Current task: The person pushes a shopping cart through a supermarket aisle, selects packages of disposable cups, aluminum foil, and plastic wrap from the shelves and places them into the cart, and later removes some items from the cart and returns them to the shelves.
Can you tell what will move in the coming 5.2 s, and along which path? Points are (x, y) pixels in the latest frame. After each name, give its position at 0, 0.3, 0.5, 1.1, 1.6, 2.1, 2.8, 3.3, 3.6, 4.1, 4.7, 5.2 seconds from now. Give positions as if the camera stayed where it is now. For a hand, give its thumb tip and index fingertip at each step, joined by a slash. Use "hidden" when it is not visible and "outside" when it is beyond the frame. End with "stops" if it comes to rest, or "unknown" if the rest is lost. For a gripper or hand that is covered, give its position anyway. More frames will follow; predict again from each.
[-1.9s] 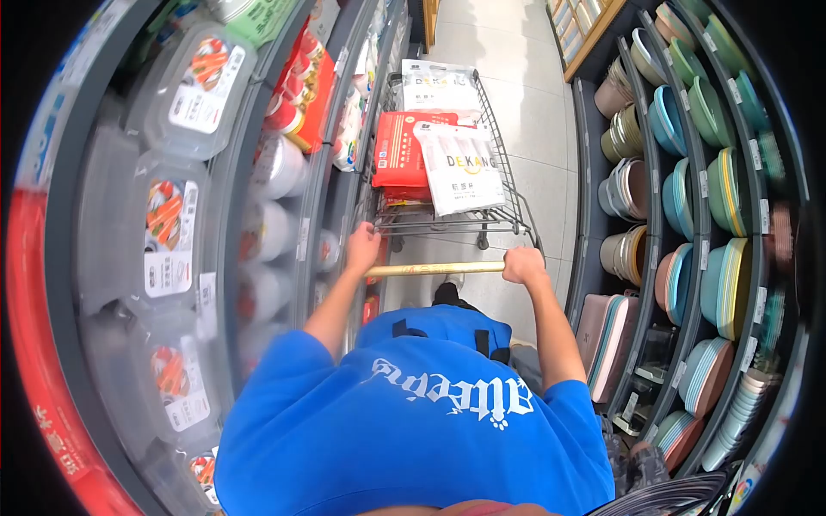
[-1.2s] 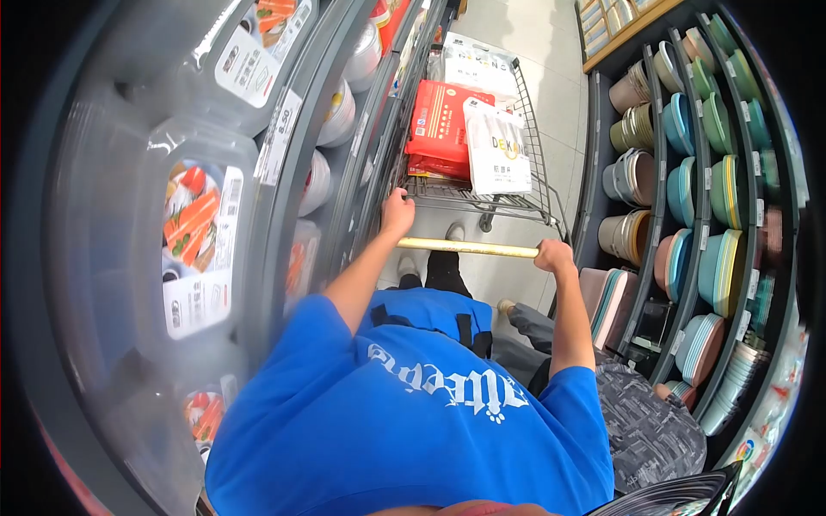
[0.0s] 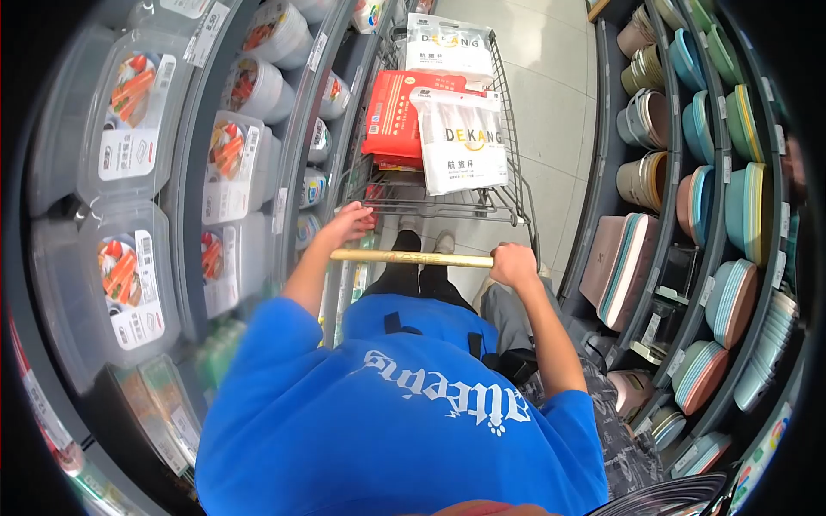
metal shopping cart: (436, 155) (428, 181) (427, 191) (421, 230) (410, 264) (416, 252) (421, 248) (416, 247) (417, 242) (417, 245) (361, 341) (361, 341)
white DEKANG disposable cup pack: (461, 141) (461, 141) (461, 141) (461, 141) (461, 141) (443, 224) (399, 245) (390, 251) stops
white and green aluminum foil box: hidden hidden hidden hidden hidden (471, 224) (471, 224) (472, 205) (474, 201) (469, 225) (312, 493) outside
left hand: (371, 209)/(365, 215) (360, 225)/(363, 233) (359, 243)/(361, 250) (367, 272)/(363, 272) (350, 315)/(344, 311) (343, 329)/(343, 329) (344, 331)/(344, 333) (343, 330)/(343, 330) (341, 328)/(342, 328) (343, 328)/(342, 329) (292, 446)/(268, 412) outside
right hand: (499, 263)/(498, 262) (491, 291)/(490, 287) (487, 306)/(486, 302) (487, 330)/(486, 324) (484, 346)/(486, 338) (467, 240)/(482, 230) (436, 248)/(449, 243) (466, 234)/(482, 233) (466, 233)/(479, 230) (467, 232)/(474, 230) (421, 425)/(393, 385) (304, 511)/(265, 484)

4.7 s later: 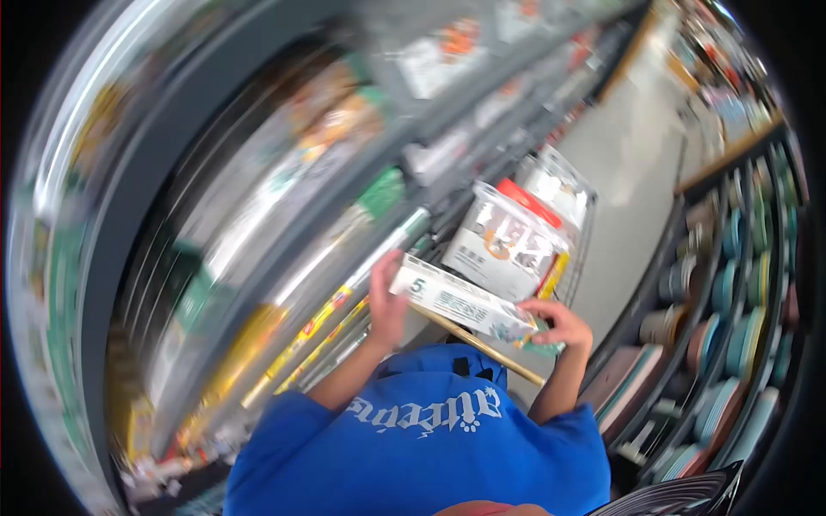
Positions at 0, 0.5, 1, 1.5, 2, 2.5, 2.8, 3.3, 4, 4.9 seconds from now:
metal shopping cart: (519, 258) (519, 258) (519, 258) (519, 258) (519, 258) (519, 258) (519, 258) (519, 258) (519, 258) (535, 250)
white and green aluminum foil box: (475, 306) (220, 427) (122, 443) (119, 392) (117, 385) (128, 346) (118, 377) (122, 369) (122, 369) hidden
left hand: (406, 293)/(394, 251) (234, 452)/(201, 418) (159, 436)/(129, 446) (178, 402)/(140, 398) (175, 403)/(139, 400) unknown
right hand: (537, 345)/(518, 306) (438, 332)/(425, 254) (167, 341)/(137, 310) (152, 307)/(132, 280) (146, 299)/(126, 280) (150, 295)/(130, 277) (149, 306)/(127, 284) outside (585, 501)/(584, 474) (527, 366)/(531, 362)

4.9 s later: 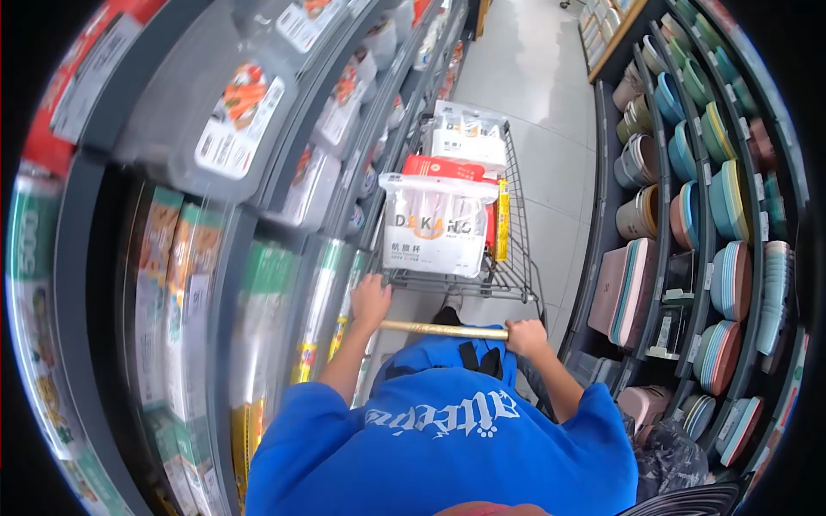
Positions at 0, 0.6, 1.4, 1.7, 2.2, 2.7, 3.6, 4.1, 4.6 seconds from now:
metal shopping cart: (458, 232) (472, 209) (479, 175) (477, 157) (482, 126) (484, 104) (493, 72) (498, 56) (496, 46)
left hand: (389, 288)/(381, 279) (392, 255)/(389, 254) (403, 222)/(401, 223) (399, 199)/(398, 201) (409, 162)/(408, 164) (426, 143)/(423, 137) (448, 101)/(441, 94) (460, 77)/(445, 81) (458, 67)/(444, 70)
right hand: (509, 338)/(512, 331) (526, 317)/(524, 313) (535, 282)/(532, 279) (525, 265)/(527, 262) (546, 225)/(551, 221) (555, 190)/(557, 192) (563, 138)/(565, 140) (556, 111)/(557, 114) (546, 89)/(546, 93)

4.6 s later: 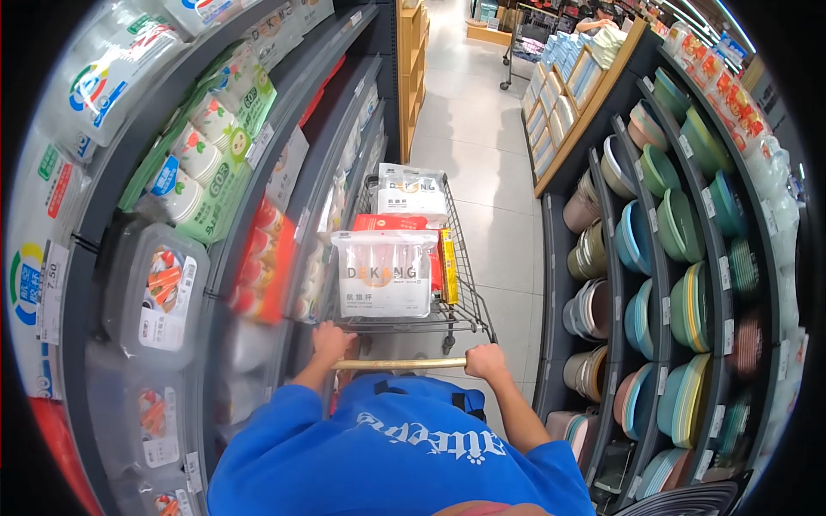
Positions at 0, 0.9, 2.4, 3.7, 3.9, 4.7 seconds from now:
metal shopping cart: (407, 277) (418, 232) (425, 150) (442, 143) (444, 143) (451, 135)
white DEKANG disposable cup pack: (385, 273) (385, 273) (385, 273) (418, 197) (419, 195) (453, 179)
left hand: (356, 336)/(338, 337) (369, 288)/(353, 290) (388, 190)/(377, 194) (402, 157)/(384, 156) (411, 152)/(394, 158) (451, 157)/(424, 157)
right hand: (474, 364)/(475, 363) (488, 309)/(489, 310) (500, 213)/(501, 216) (514, 195)/(513, 193) stops

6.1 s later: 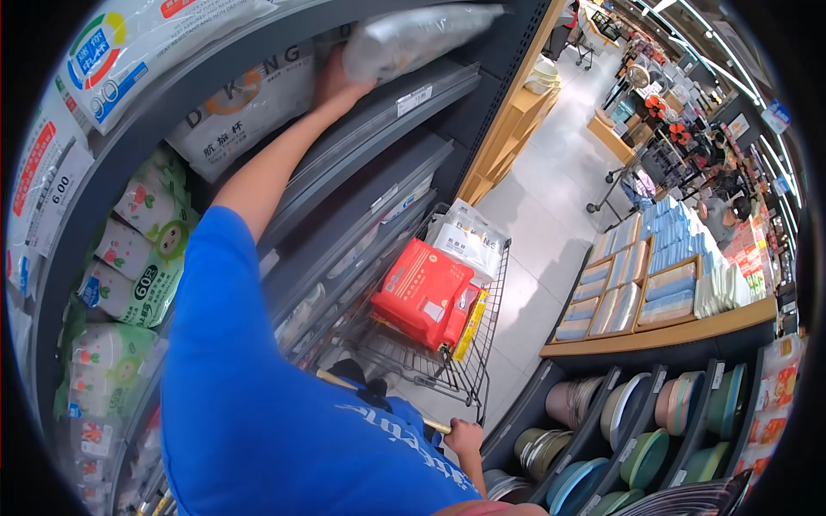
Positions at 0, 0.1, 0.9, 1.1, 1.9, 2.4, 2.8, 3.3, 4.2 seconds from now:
metal shopping cart: (432, 322) (432, 323) (430, 322) (431, 324) (430, 324) (411, 332) (383, 353) (358, 383) (316, 438)
white DEKANG disposable cup pack: (416, 36) (392, 51) (387, 46) (386, 44) (375, 75) (375, 75) hidden hidden hidden
left hand: (375, 79)/(352, 46) (374, 72)/(340, 52) (367, 70)/(324, 61) (368, 71)/(323, 60) (383, 339)/(374, 337) (345, 378)/(329, 379) (319, 392)/(306, 392) (289, 419)/(277, 418) (252, 450)/(245, 449)
right hand: (449, 433)/(454, 429) (450, 433)/(452, 430) (447, 433)/(451, 430) (447, 433)/(452, 429) (448, 432)/(449, 430) (443, 435)/(444, 431) (418, 453)/(418, 448) (384, 483)/(386, 479) (341, 513)/(344, 510)

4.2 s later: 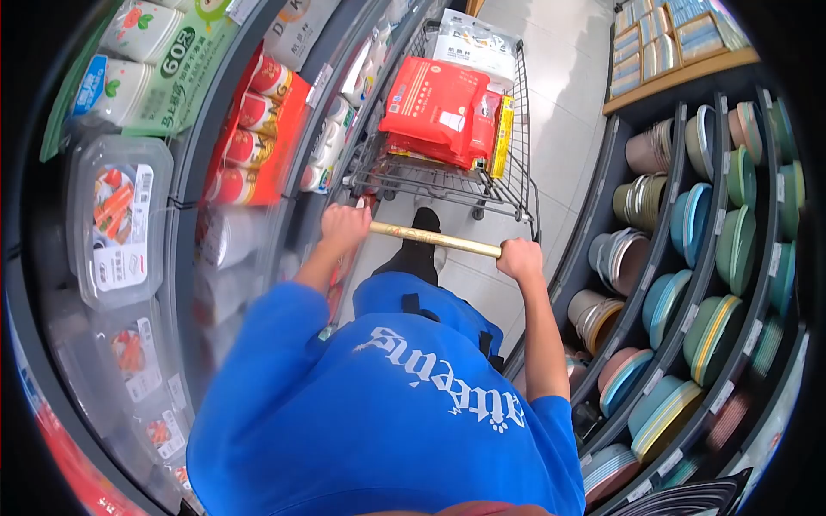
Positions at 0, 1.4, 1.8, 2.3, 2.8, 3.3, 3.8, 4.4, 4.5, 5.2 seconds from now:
metal shopping cart: (449, 144) (398, 253) (385, 283) (378, 310) (365, 342) (354, 366) (345, 387) (338, 421) (336, 421) (348, 400)
long yellow plastic wrap box: (502, 135) (502, 135) (502, 135) (502, 135) (502, 135) (502, 135) (502, 135) (502, 135) (502, 135) (383, 400)
left hand: (369, 210)/(357, 221) (339, 330)/(330, 334) (332, 359)/(325, 360) (326, 372)/(320, 372) (316, 382)/(312, 382) (310, 398)/(306, 400) (309, 419)/(306, 417) (314, 449)/(311, 446) (312, 449)/(309, 446) (308, 449)/(306, 451)
right hand: (506, 258)/(506, 257) (465, 361)/(467, 356) (455, 383)/(458, 379) (440, 396)/(444, 393) (416, 411)/(420, 408) (401, 427)/(405, 425) (394, 442)/(398, 440) (397, 462)/(400, 458) (394, 463)/(397, 458) (380, 413)/(383, 407)

